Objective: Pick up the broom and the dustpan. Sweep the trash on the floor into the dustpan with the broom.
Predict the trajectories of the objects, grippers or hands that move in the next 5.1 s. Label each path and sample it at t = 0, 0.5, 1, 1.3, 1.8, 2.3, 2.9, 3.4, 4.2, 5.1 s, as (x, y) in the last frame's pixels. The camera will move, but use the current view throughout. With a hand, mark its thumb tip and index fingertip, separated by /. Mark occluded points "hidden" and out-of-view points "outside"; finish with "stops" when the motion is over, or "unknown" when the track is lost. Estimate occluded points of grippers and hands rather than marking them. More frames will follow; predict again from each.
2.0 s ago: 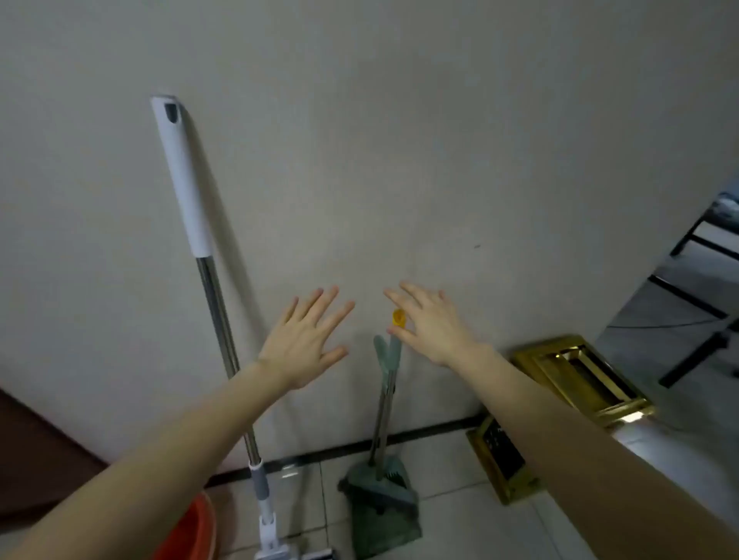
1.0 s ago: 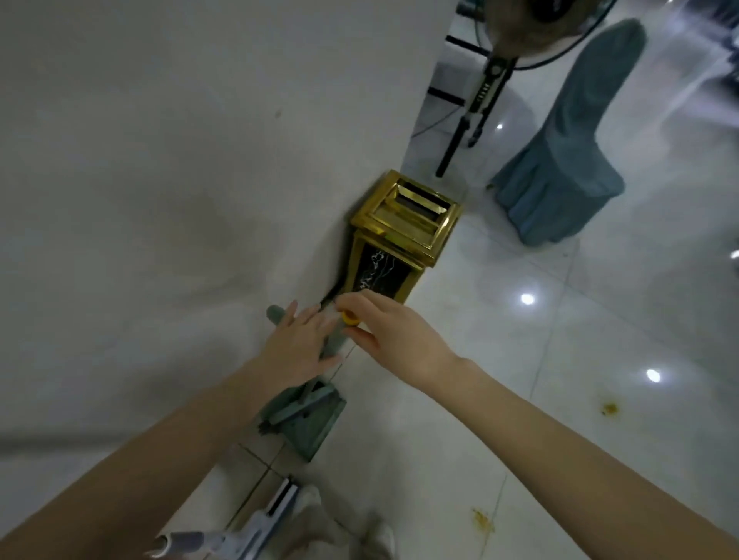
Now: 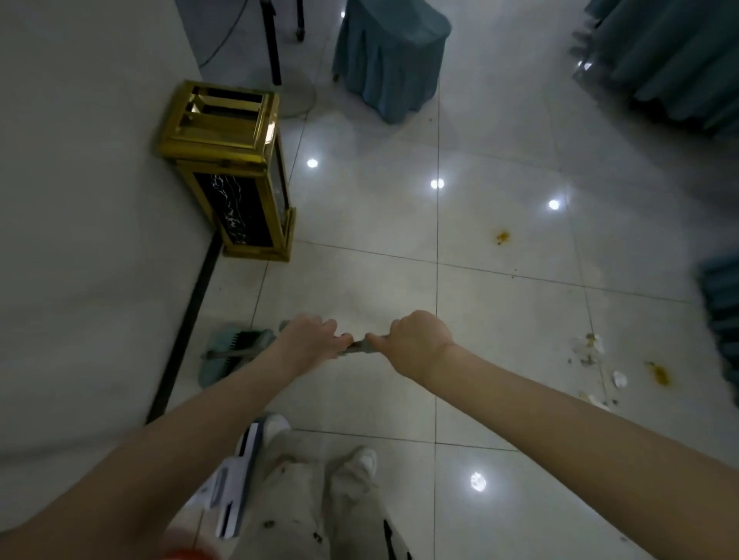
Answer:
green broom with metal handle: (352, 348) (363, 359) (387, 357) (387, 352) (417, 345) (475, 338) (601, 380) (623, 339) (588, 324) (649, 346)
green long-handled dustpan: (226, 358) (229, 356) (253, 338) (264, 321) (302, 335) (356, 317) (444, 334) (497, 352) (528, 339) (546, 373)
left hand: (325, 352)/(331, 338) (346, 352)/(355, 337) (370, 342)/(380, 330) (360, 325)/(372, 311) (315, 257)/(332, 249) (382, 236)/(386, 223) (518, 274)/(550, 258) (620, 276)/(615, 260) (686, 291)/(654, 283) outside/(705, 335)
right hand: (398, 338)/(365, 328) (419, 353)/(389, 338) (447, 344)/(418, 324) (457, 348)/(432, 325) (516, 388)/(508, 359) (562, 406)/(569, 398) outside outside (705, 360)/(693, 356) outside

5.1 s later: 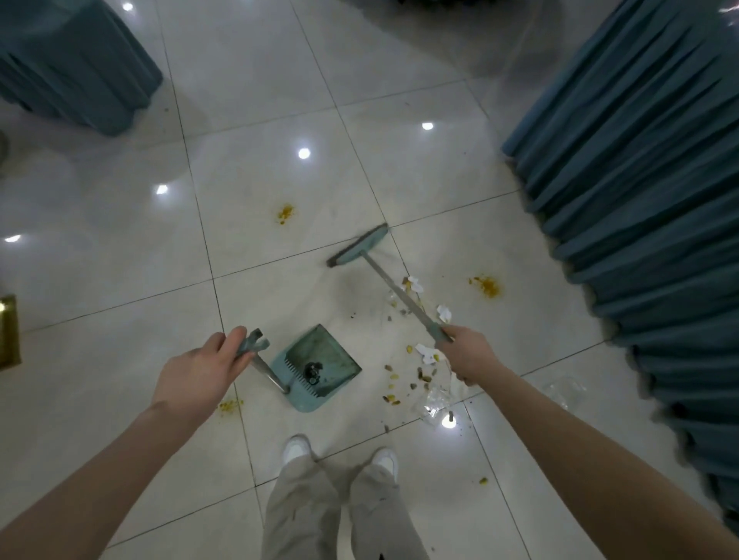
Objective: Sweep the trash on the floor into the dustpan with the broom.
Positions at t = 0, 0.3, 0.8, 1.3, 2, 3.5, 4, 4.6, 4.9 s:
green broom with metal handle: (398, 291) (393, 278) (375, 389) (354, 507) (429, 324) (341, 542) (350, 512) outside outside
green long-handled dustpan: (313, 368) (326, 362) (271, 402) (183, 460) (315, 383) outside outside outside outside
pile of paper and food scraps: (426, 356) (426, 356) (423, 365) (422, 391) (401, 515) (401, 515) (401, 515) (437, 549) (430, 556)
left hand: (254, 347)/(236, 340) (240, 353)/(219, 344) (201, 383)/(193, 362) (147, 398)/(143, 371) (242, 336)/(238, 312) (131, 485)/(136, 448) (142, 544)/(136, 508) outside/(271, 534) (266, 546)/(268, 502)
right hand: (441, 338)/(434, 329) (422, 316)/(414, 313) (410, 470)/(401, 459) outside (456, 363)/(449, 367) outside outside outside outside

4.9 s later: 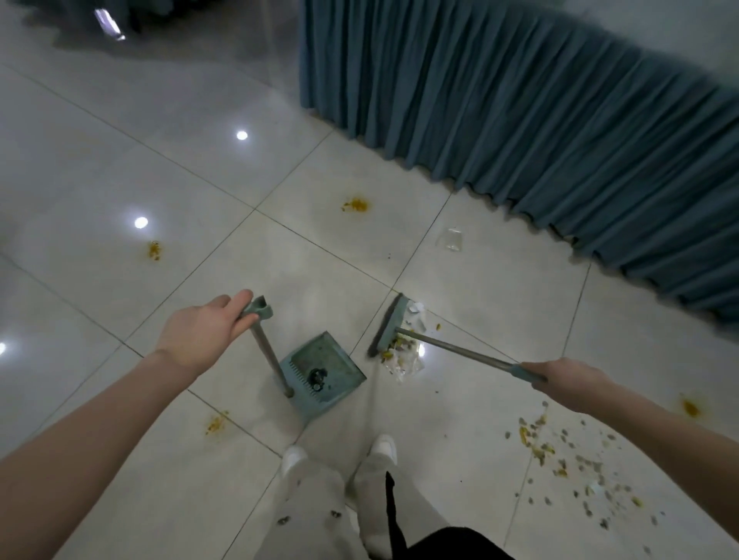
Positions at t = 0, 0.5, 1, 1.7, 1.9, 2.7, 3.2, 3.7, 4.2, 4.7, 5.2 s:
green broom with metal handle: (453, 349) (311, 287) (309, 249) (463, 265) (468, 295) (486, 214) (474, 223) (436, 314) (411, 360) (359, 331) (456, 387)
green long-handled dustpan: (319, 376) (236, 344) (260, 291) (367, 237) (368, 238) (376, 234) (395, 218) (339, 267) (267, 341) (284, 370) (335, 373)
pile of paper and food scraps: (404, 346) (401, 349) (401, 349) (401, 349) (401, 349) (401, 349) (401, 349) (401, 349) (369, 341) (398, 348) (415, 357)
clear plastic wrapper: (451, 239) (451, 239) (451, 239) (451, 239) (451, 239) (459, 244) (464, 247) (443, 312) (429, 332) (469, 326) (469, 326)
left hand: (256, 319)/(244, 305) (181, 306)/(175, 298) (209, 269)/(198, 254) (333, 198)/(318, 199) (342, 191)/(330, 191) (341, 189)/(340, 173) (363, 183)/(348, 182) (301, 225)/(300, 209) (236, 284)/(234, 263) (235, 313)/(232, 295) (300, 316)/(296, 300)
right hand: (530, 376)/(518, 365) (362, 306)/(357, 306) (367, 254)/(352, 259) (508, 300)/(503, 298) (510, 337)/(508, 337) (509, 247)/(504, 253) (484, 254)/(479, 259) (451, 357)/(444, 363) (437, 413)/(435, 412) (411, 368)/(405, 365) (524, 438)/(508, 423)

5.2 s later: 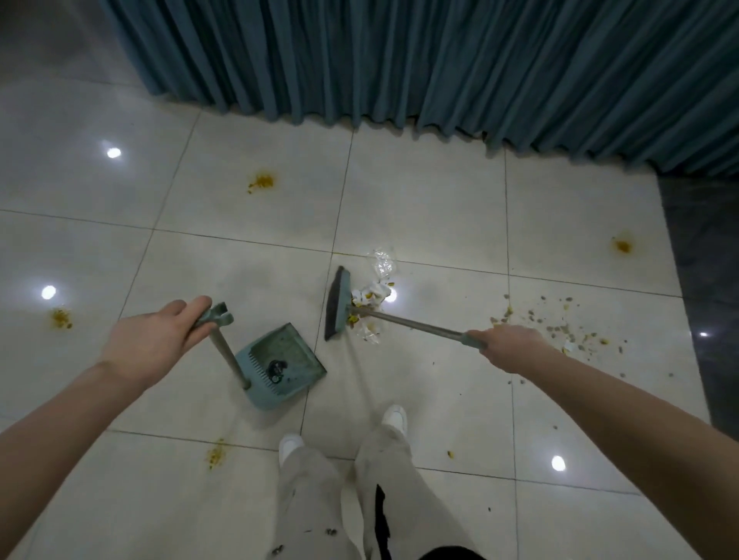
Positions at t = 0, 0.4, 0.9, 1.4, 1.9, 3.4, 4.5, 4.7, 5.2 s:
green broom with metal handle: (410, 323) (499, 342) (502, 325) (426, 244) (473, 255) (600, 220) (509, 296) (545, 274) (670, 212)
green long-handled dustpan: (278, 367) (344, 346) (333, 340) (307, 273) (364, 221) (520, 167) (483, 142) (497, 139) (594, 138)
pile of paper and food scraps: (368, 309) (447, 326) (447, 331) stops
clear plastic wrapper: (383, 262) (383, 262) (383, 262) (383, 262) (434, 259) (445, 356) stops
scattered seed shells and crumbs: (562, 329) (562, 329) (562, 329) (562, 329) (562, 329) (562, 329) (571, 296) (563, 283) (612, 256)
left hand: (212, 328)/(200, 313) (282, 307)/(272, 291) (269, 276)/(266, 254) (268, 213)/(261, 208) (332, 183)/(335, 166) (524, 117)/(521, 114) (533, 91)/(540, 84) (549, 85)/(555, 77) (623, 94)/(626, 87)
right hand: (484, 342)/(467, 335) (595, 376)/(575, 364) (596, 370)/(584, 353) (469, 275)/(468, 276) (521, 299)/(516, 296) (614, 255)/(603, 260) (491, 339)/(492, 343) (528, 318)/(530, 323) (666, 244)/(659, 250)

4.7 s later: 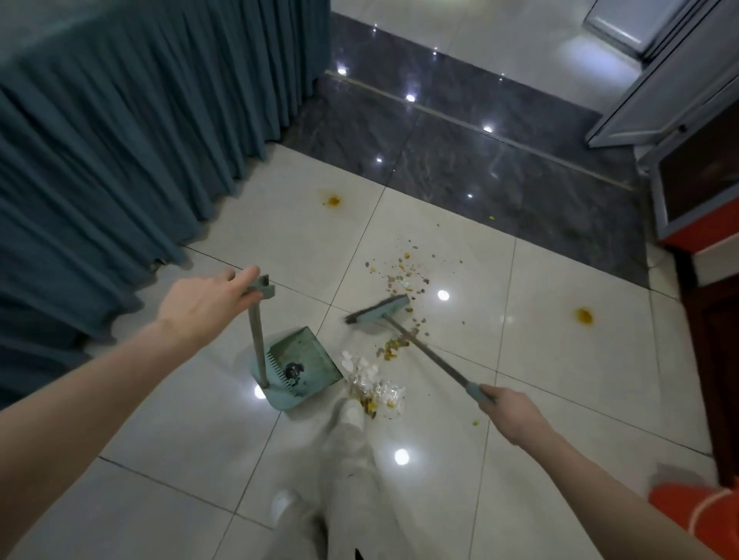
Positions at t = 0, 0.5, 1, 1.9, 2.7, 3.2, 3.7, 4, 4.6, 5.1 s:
green broom with metal handle: (427, 351) (384, 213) (405, 233) (429, 377) (454, 225) (447, 150) (448, 186) (453, 234) (460, 246) (507, 146)
green long-handled dustpan: (296, 369) (319, 256) (344, 220) (323, 302) (366, 209) (392, 139) (401, 134) (403, 141) (408, 136) (441, 113)
scattered seed shells and crumbs: (401, 306) (407, 273) (414, 260) (406, 330) (407, 353) stops
left hand: (260, 292)/(247, 275) (287, 212)/(276, 202) (321, 196)/(310, 189) (318, 237)/(314, 225) (366, 153)/(366, 142) (383, 112)/(384, 104) (395, 106)/(393, 100) (408, 104)/(406, 101) (417, 92)/(415, 89) (442, 66)/(443, 61)
right hand: (479, 398)/(474, 390) (414, 234)/(411, 236) (437, 266)/(431, 265) (462, 448)/(460, 432) (475, 259)/(474, 261) (461, 170)/(458, 178) (460, 214)/(456, 216) (462, 271)/(463, 272) (469, 282)/(472, 285) (515, 165)/(511, 178)

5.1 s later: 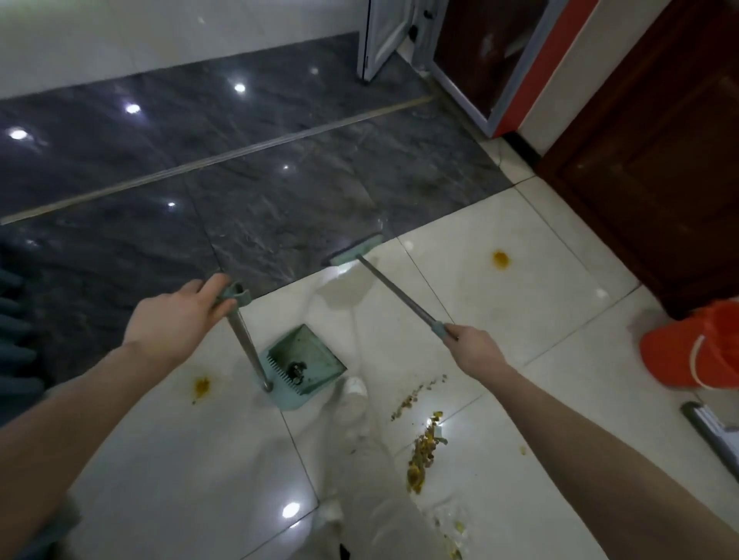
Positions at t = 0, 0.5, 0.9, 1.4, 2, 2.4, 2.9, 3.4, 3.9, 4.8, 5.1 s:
green broom with metal handle: (397, 291) (385, 213) (403, 268) (439, 423) (488, 420) (530, 377) (516, 487) outside (450, 559) outside outside
green long-handled dustpan: (300, 367) (312, 239) (315, 239) (302, 298) (362, 361) (408, 389) (411, 440) (313, 557) outside outside outside
pile of paper and food scraps: (450, 529) (450, 529) (450, 529) (450, 529) (450, 529) (450, 529) (450, 529) (450, 529) (450, 529) outside outside
scattered seed shells and crumbs: (423, 450) (423, 450) (423, 450) (418, 443) (431, 451) (431, 451) (442, 467) (411, 537) outside outside outside
left hand: (230, 300)/(220, 282) (266, 218)/(261, 199) (278, 201)/(272, 190) (291, 232)/(285, 222) (348, 291)/(343, 274) (358, 331)/(382, 319) (389, 373)/(393, 357) (314, 467)/(320, 439) (275, 534)/(278, 511) outside outside
right hand: (439, 326)/(437, 329) (414, 239)/(408, 242) (440, 314)/(435, 309) (485, 510)/(483, 502) (537, 499)/(535, 508) (560, 424)/(553, 429) outside outside outside outside outside

